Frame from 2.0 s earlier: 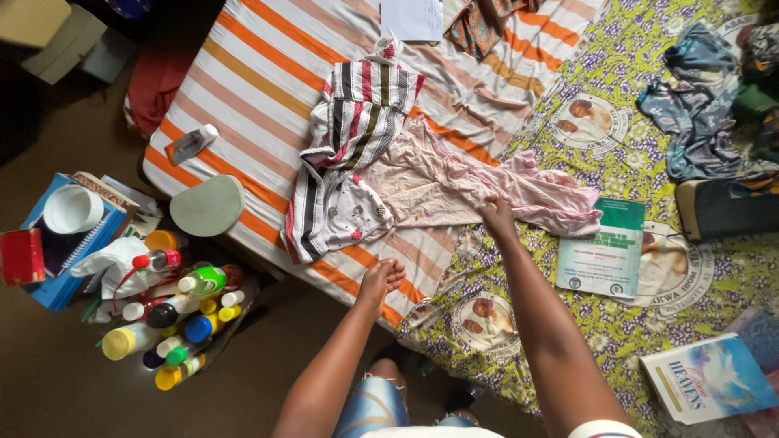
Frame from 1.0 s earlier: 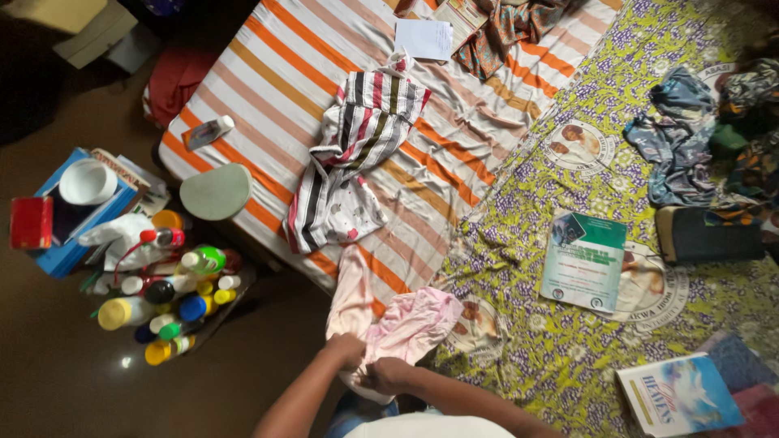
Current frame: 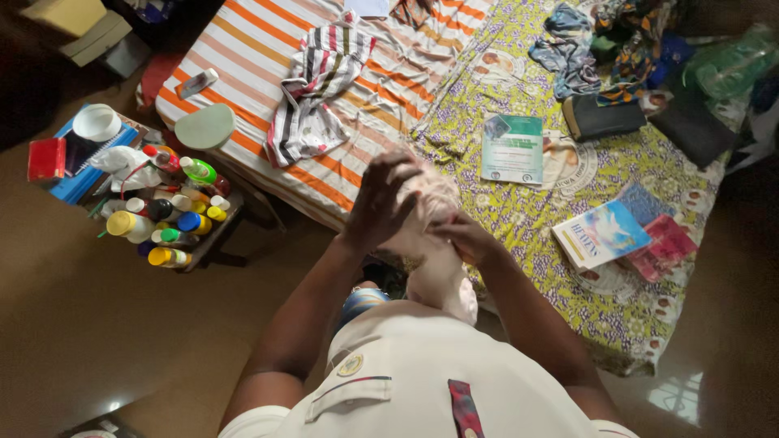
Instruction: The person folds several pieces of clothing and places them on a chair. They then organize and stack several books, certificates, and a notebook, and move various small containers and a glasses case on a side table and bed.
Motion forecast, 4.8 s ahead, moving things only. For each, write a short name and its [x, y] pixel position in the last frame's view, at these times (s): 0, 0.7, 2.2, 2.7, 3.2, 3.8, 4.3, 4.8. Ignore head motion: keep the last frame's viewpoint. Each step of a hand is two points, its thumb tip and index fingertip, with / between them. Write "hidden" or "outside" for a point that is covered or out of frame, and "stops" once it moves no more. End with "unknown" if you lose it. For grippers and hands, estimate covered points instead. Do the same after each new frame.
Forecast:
pale pink garment: [428, 231] [480, 219] [409, 186] [421, 184] [414, 196] [452, 192] [412, 218] [421, 201]
left hand: [414, 193]/[412, 173] [402, 197]/[413, 192] [312, 80]/[317, 79] [335, 103]/[339, 99] [432, 95]/[456, 93] [394, 212]/[426, 186] [403, 149]/[421, 149] [383, 207]/[375, 115]
right hand: [433, 225]/[437, 227] [546, 226]/[533, 198] [536, 223]/[539, 209] [572, 223]/[557, 214] [475, 168]/[491, 153] [539, 128]/[548, 134] [452, 225]/[462, 196] [443, 237]/[479, 201]

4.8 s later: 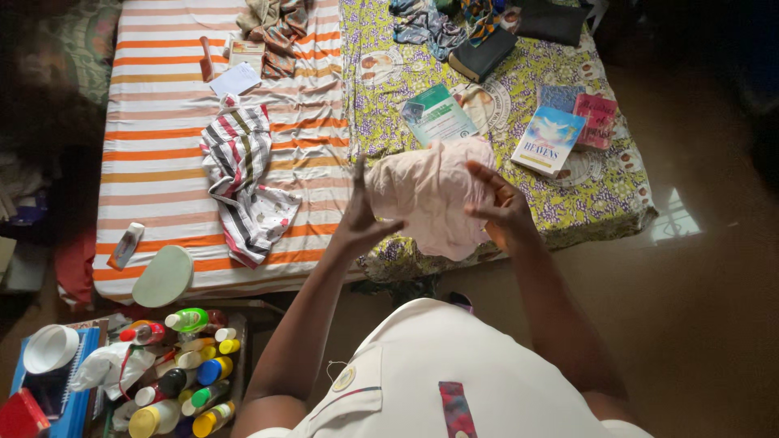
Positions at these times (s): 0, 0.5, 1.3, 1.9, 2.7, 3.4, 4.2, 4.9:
pale pink garment: [432, 197] [426, 232] [434, 241] [458, 232] [559, 288] [742, 397] outside outside
left hand: [406, 224]/[352, 154] [389, 212]/[387, 200] [394, 238]/[407, 233] [407, 241]/[413, 215] [520, 285]/[540, 251] [717, 342]/[734, 327] outside outside
right hand: [469, 213]/[472, 168] [476, 227]/[484, 202] [465, 240]/[466, 225] [509, 243]/[510, 233] [644, 322]/[651, 294] outside outside outside

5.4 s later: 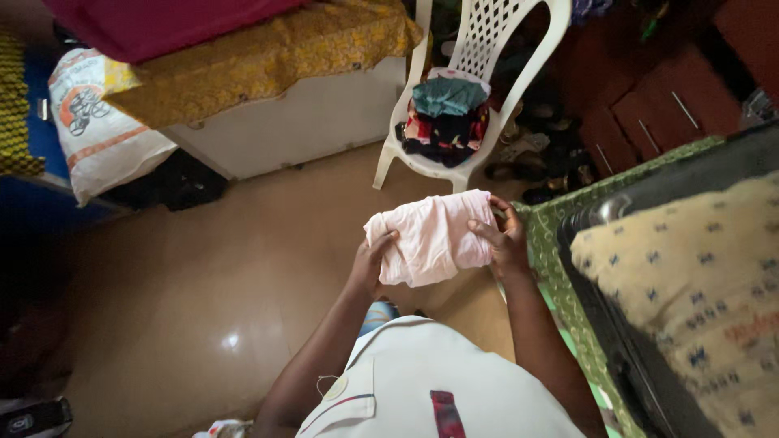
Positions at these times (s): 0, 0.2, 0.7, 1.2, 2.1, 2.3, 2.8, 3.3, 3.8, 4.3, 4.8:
pale pink garment: [431, 237] [431, 194] [442, 114] [457, 73] [458, 74] [457, 81] [456, 68] [456, 68] [456, 68] [456, 68] hidden
left hand: [395, 235]/[400, 223] [399, 191]/[400, 182] [413, 106]/[416, 106] [429, 70]/[425, 72] [443, 104]/[442, 91] [444, 102]/[442, 92] [444, 61]/[439, 60] [344, 39]/[354, 31] [267, 157]/[261, 117] [262, 374]/[226, 329] outside
right hand: [473, 223]/[485, 197] [473, 177]/[485, 159] [485, 100]/[490, 93] [489, 56]/[500, 50] [458, 95]/[462, 83] [456, 107]/[459, 99] [452, 63]/[450, 59] [389, 0]/[374, 9] [314, 56]/[281, 70] [251, 223]/[221, 268] [158, 380]/outside

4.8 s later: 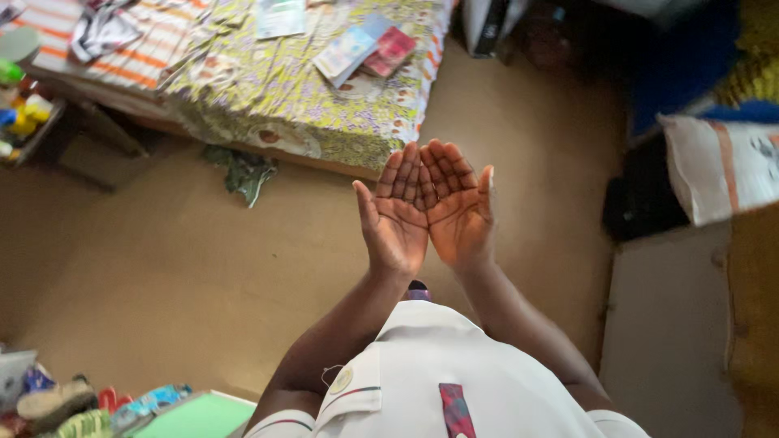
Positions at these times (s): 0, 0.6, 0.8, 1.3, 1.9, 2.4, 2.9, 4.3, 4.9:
left hand: [355, 183]/[398, 150] [309, 158]/[336, 117] [276, 146]/[300, 107] [157, 90]/[184, 54] [87, 72]/[110, 39] [9, 7]/outside outside outside outside
right hand: [492, 170]/[449, 148] [413, 98]/[374, 97] [372, 84]/[335, 85] [248, 33]/[214, 32] [161, 12]/[132, 19] outside outside outside outside

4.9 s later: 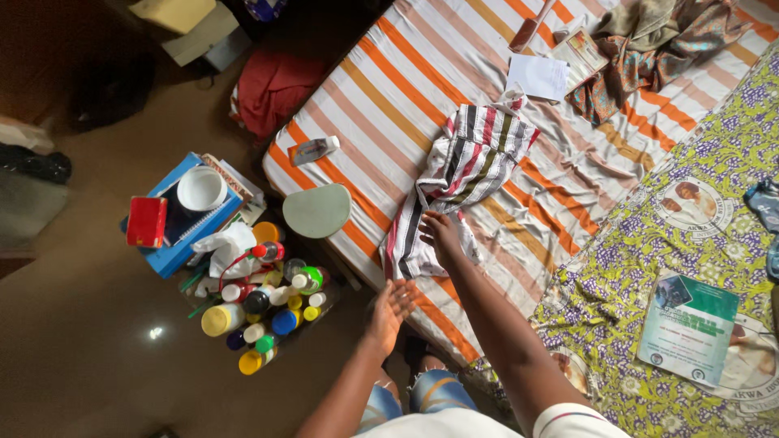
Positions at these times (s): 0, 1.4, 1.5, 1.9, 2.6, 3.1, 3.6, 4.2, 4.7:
white striped garment with apple print: [460, 180] [442, 241] [438, 249] [425, 289] [499, 376] outside outside outside outside
left hand: [386, 283]/[403, 282] [418, 317]/[417, 309] [415, 345]/[414, 337] [398, 347]/[400, 339] [483, 332]/[488, 336] outside outside outside outside
right hand: [425, 218]/[425, 212] [428, 290]/[450, 289] [411, 297]/[446, 285] [442, 314]/[434, 310] outside outside outside outside outside

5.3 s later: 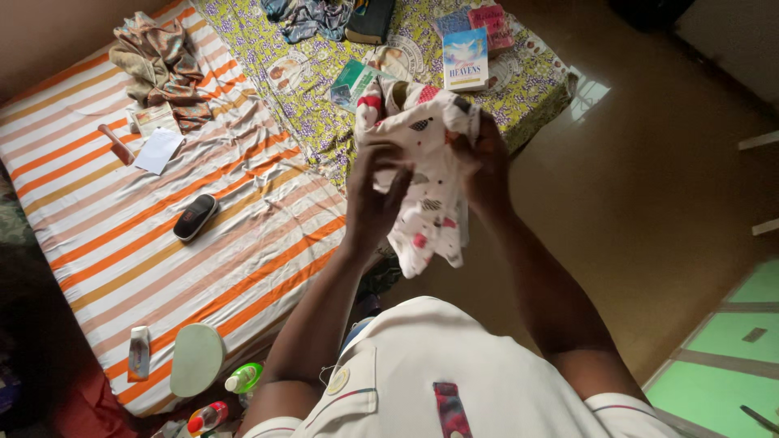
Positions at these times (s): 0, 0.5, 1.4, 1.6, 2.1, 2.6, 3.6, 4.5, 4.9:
white striped garment with apple print: [420, 170] [431, 203] [518, 237] [529, 261] [565, 242] [616, 172] outside outside outside
left hand: [412, 168]/[392, 143] [398, 188]/[401, 179] [470, 226]/[467, 212] [497, 206]/[498, 201] [520, 184]/[522, 173] [582, 158]/[591, 145] outside outside outside
right hand: [447, 135]/[450, 111] [487, 192]/[469, 180] [568, 251]/[599, 223] [584, 246]/[602, 219] [600, 262]/[600, 239] [658, 193]/[649, 172] outside outside outside

